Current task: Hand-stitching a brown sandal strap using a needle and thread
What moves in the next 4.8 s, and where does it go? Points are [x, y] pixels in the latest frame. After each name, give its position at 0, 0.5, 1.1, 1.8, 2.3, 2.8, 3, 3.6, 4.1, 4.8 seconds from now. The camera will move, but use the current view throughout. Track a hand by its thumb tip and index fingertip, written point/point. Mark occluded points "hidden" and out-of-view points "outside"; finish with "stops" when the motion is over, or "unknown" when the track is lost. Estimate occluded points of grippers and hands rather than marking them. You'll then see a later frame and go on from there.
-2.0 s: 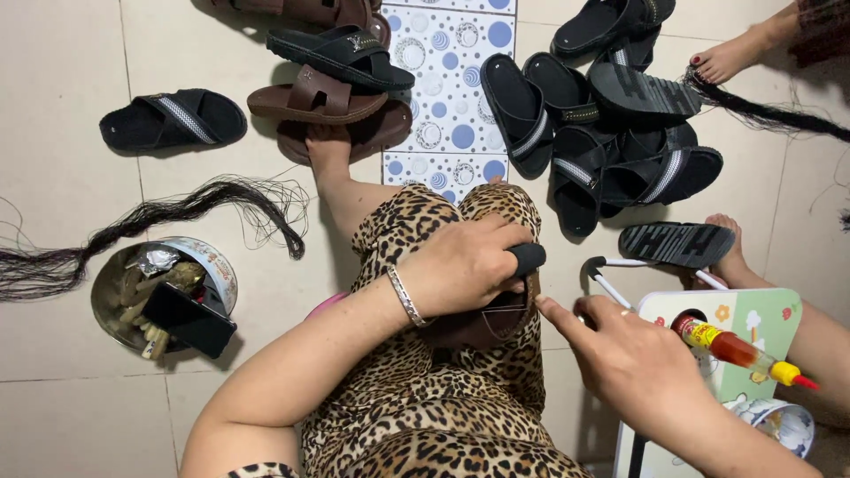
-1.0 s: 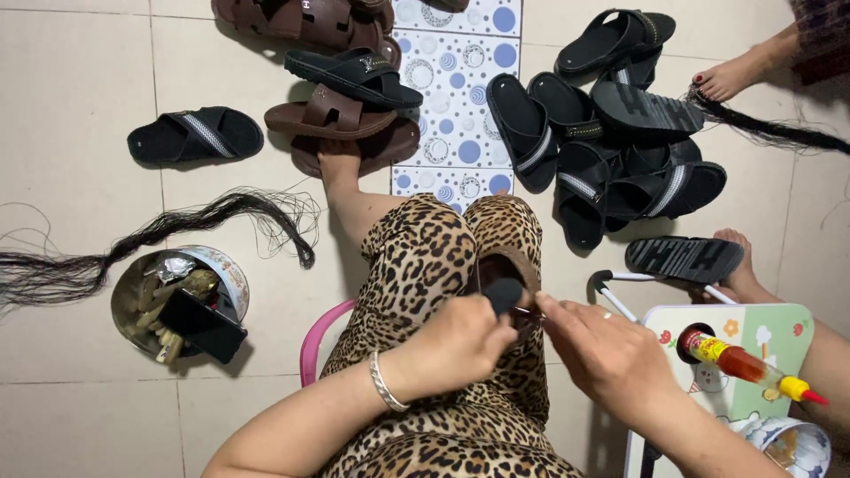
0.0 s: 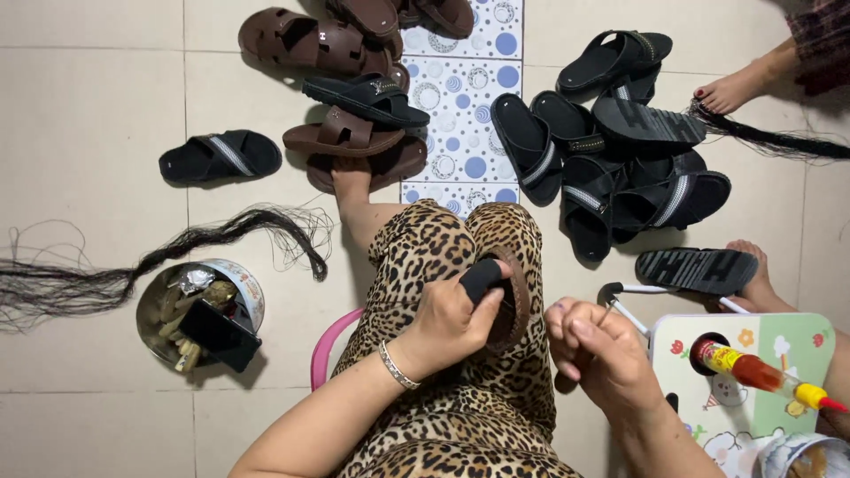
brown sandal: [502, 303] [487, 303] [487, 303] [487, 303] [487, 303] [501, 286] [515, 286] [498, 270] [503, 292] [501, 299]
stitching awl needle: [574, 365] [654, 310] hidden hidden [636, 299] [576, 311] [584, 308] [536, 301] [609, 322] [589, 320]
strand of stitching thread: [538, 332] [550, 320] [562, 308] [451, 284] [474, 304] [500, 304] [494, 296] [477, 272] [559, 313] [539, 309]
left hand: [494, 292]/[503, 275] [481, 324]/[493, 305] [452, 334]/[460, 331] [332, 169]/[354, 203] [296, 238]/[285, 253] [517, 317]/[495, 237] [527, 320]/[508, 264] [511, 338]/[510, 333] [506, 301]/[507, 283] [493, 295]/[506, 270]
right hand: [575, 326]/[573, 346] [639, 281]/[644, 284] [680, 278]/[681, 287] [565, 305]/[558, 338] [625, 316]/[621, 250] [586, 341]/[542, 299] [605, 338]/[554, 285] [552, 317]/[538, 276] [638, 347]/[602, 298] [560, 320]/[560, 336]

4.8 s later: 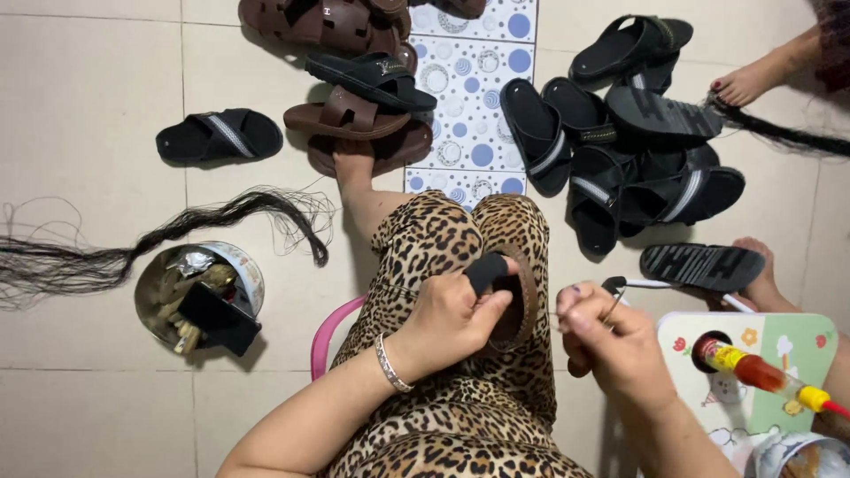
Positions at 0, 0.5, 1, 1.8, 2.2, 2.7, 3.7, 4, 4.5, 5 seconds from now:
brown sandal: [509, 303] [490, 299] [490, 299] [490, 299] [490, 299] [519, 293] [510, 292] [508, 300] [488, 313] [488, 313]
stitching awl needle: [598, 325] hidden hidden hidden [583, 306] [535, 294] [575, 328] [589, 340] stops
strand of stitching thread: [547, 313] [519, 290] [477, 255] [479, 299] [500, 299] hidden hidden [552, 337] [519, 339] [488, 341]
left hand: [500, 298]/[515, 273] [510, 340]/[527, 313] [403, 237]/[447, 222] [291, 221]/[291, 236] [474, 275]/[448, 224] [537, 319]/[513, 273] [515, 307]/[525, 278] [517, 305]/[522, 261] [513, 341]/[531, 312] [457, 297]/[498, 249]
right hand: [568, 325]/[567, 341] [564, 316]/[564, 312] [546, 329]/[544, 295] [607, 318]/[586, 265] [593, 337]/[551, 298] [548, 309]/[552, 283] [566, 333]/[572, 360] [564, 352]/[561, 325] [532, 348]/[523, 335] [599, 307]/[604, 268]

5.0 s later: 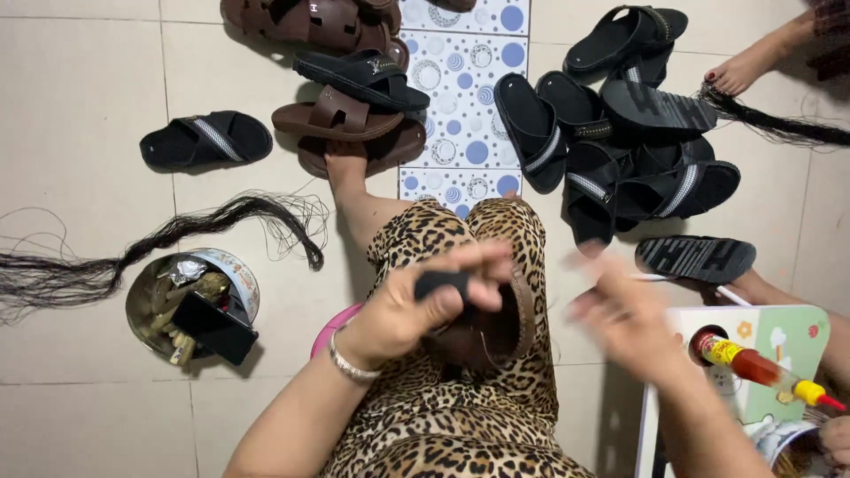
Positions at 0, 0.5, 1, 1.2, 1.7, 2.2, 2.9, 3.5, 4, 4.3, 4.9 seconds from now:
brown sandal: [486, 324] [486, 324] [486, 324] [486, 324] [520, 302] [507, 276] [513, 280] [485, 297] [496, 300] stops
stitching awl needle: [582, 336] [579, 335] [576, 314] [574, 305] [566, 306] [559, 307] [542, 304] [590, 322] [640, 340] [641, 332] [643, 316]
strand of stitching thread: [486, 343] [474, 293] [479, 304] [459, 295] [471, 287] [485, 277] hidden hidden [556, 332] [556, 294] [479, 287]
left hand: [453, 302]/[494, 251] [413, 215]/[427, 227] [269, 227]/[260, 246] [352, 230]/[348, 211] [542, 322]/[520, 269] [526, 352]/[521, 350] [511, 307]/[520, 294] [479, 278]/[492, 256] [481, 294]/[486, 263] [499, 333]/[516, 307] [346, 165]/[381, 169]
right hand: [598, 303]/[603, 264] [604, 258]/[598, 294] [602, 328]/[562, 284] [586, 335]/[543, 298] [597, 330]/[560, 284] [568, 323]/[558, 281] [582, 326]/[556, 286] [726, 349]/[720, 370] [597, 348]/[573, 350] [592, 288]/[597, 297] [561, 336]/[546, 337]

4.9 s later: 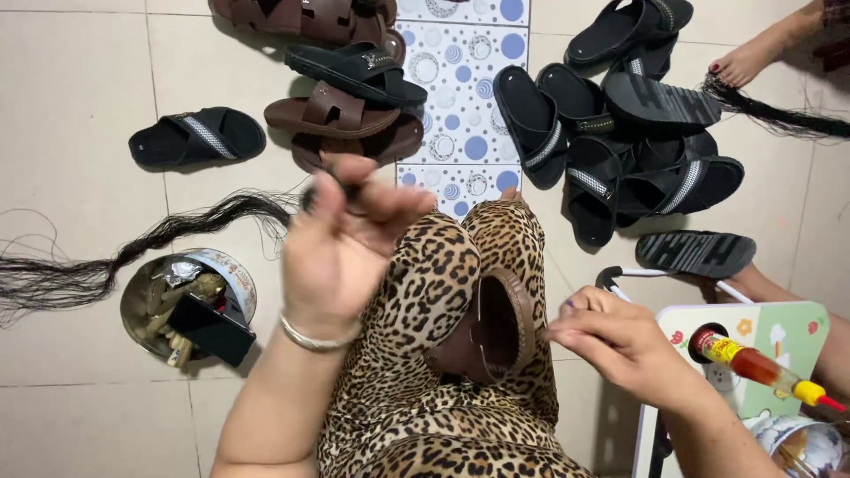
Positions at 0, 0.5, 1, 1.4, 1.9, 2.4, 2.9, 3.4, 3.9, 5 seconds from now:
brown sandal: [486, 329] [486, 329] [486, 329] [520, 297] [509, 286] [500, 317] [501, 324] [505, 285] [505, 285] [513, 298]
stitching awl needle: [647, 328] [650, 313] [578, 302] [592, 302] [558, 305] [629, 325] hidden hidden hidden hidden
strand of stitching thread: [478, 299] [569, 330] [473, 299] [452, 299] [424, 300] [571, 316] [561, 327] [532, 356] [486, 345] hidden
left hand: [335, 179]/[372, 185] [518, 331]/[497, 317] [392, 238]/[377, 214] [550, 327]/[529, 273] [522, 344]/[520, 337] [507, 295]/[508, 283] [504, 293]/[512, 264] [520, 346]/[539, 316] [461, 308]/[482, 304] [282, 281]/[317, 301]
right hand: [562, 343]/[547, 343] [600, 320]/[593, 292] [590, 332]/[548, 299] [613, 332]/[565, 283] [566, 320]/[551, 282] [660, 339]/[623, 293] [590, 344]/[581, 330] [542, 349]/[531, 340] [592, 276]/[587, 241] [549, 326]/[580, 259]

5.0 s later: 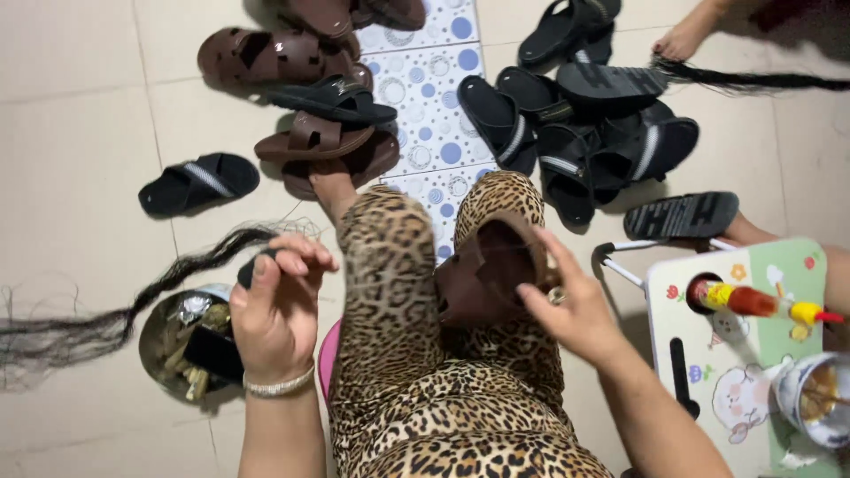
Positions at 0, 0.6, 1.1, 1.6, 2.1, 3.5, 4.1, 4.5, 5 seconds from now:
brown sandal: [489, 272] [505, 353] [469, 297] [461, 305] [460, 302] [472, 287] [461, 297] stops
stitching awl needle: hidden [651, 303] [579, 300] [516, 297] [544, 290] [575, 296] [561, 295] [553, 295] [542, 294]
strand of stitching thread: hidden [329, 336] [302, 320] hidden hidden [523, 293] [476, 308] [539, 298] [429, 278]
left hand: [267, 261]/[299, 277] [297, 350]/[323, 349] [260, 325]/[255, 338] [445, 282]/[462, 255] [465, 270]/[463, 266] [474, 293]/[471, 262] [465, 312]/[468, 265] [415, 333]/[410, 350] [288, 210]/[314, 229]
right hand: [528, 296]/[543, 228] [616, 320]/[596, 254] [501, 321]/[518, 279] [540, 318]/[505, 290] [558, 313]/[505, 281] [603, 314]/[568, 270] [507, 332]/[488, 313] [705, 225]/[710, 187] [539, 249]/[537, 287]

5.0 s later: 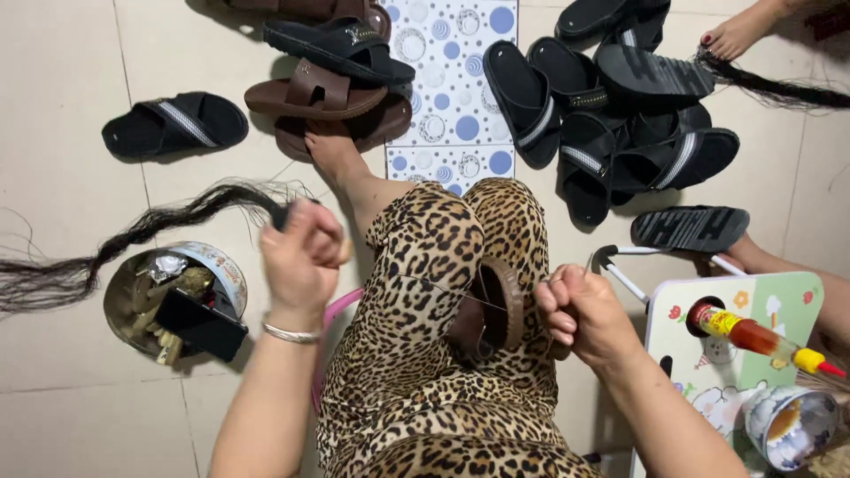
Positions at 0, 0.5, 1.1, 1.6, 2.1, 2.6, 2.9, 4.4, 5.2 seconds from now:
brown sandal: [486, 313] [486, 313] [519, 303] [508, 306] [503, 317] [507, 296] [492, 312] [492, 312] [518, 310]
stitching awl needle: [574, 319] [585, 316] [599, 313] [529, 309] [540, 315] hidden hidden hidden [581, 314]
strand of stitching thread: [458, 292] [486, 311] hidden hidden [513, 316] [551, 328] [531, 348] [475, 310] hidden
left hand: [304, 198]/[333, 222] [252, 240]/[244, 260] [541, 329]/[509, 288] [539, 329]/[513, 270] [502, 322]/[513, 313] [521, 318]/[527, 276] [485, 302]/[486, 276] [270, 248]/[267, 267] [532, 328]/[513, 285]
right hand: [579, 271]/[567, 308] [597, 337]/[563, 292] [616, 343]/[560, 296] [551, 322]/[556, 302] [557, 327]/[550, 298] [580, 330]/[572, 334] [575, 361]/[550, 362] [599, 313]/[558, 271] [601, 332]/[553, 285]

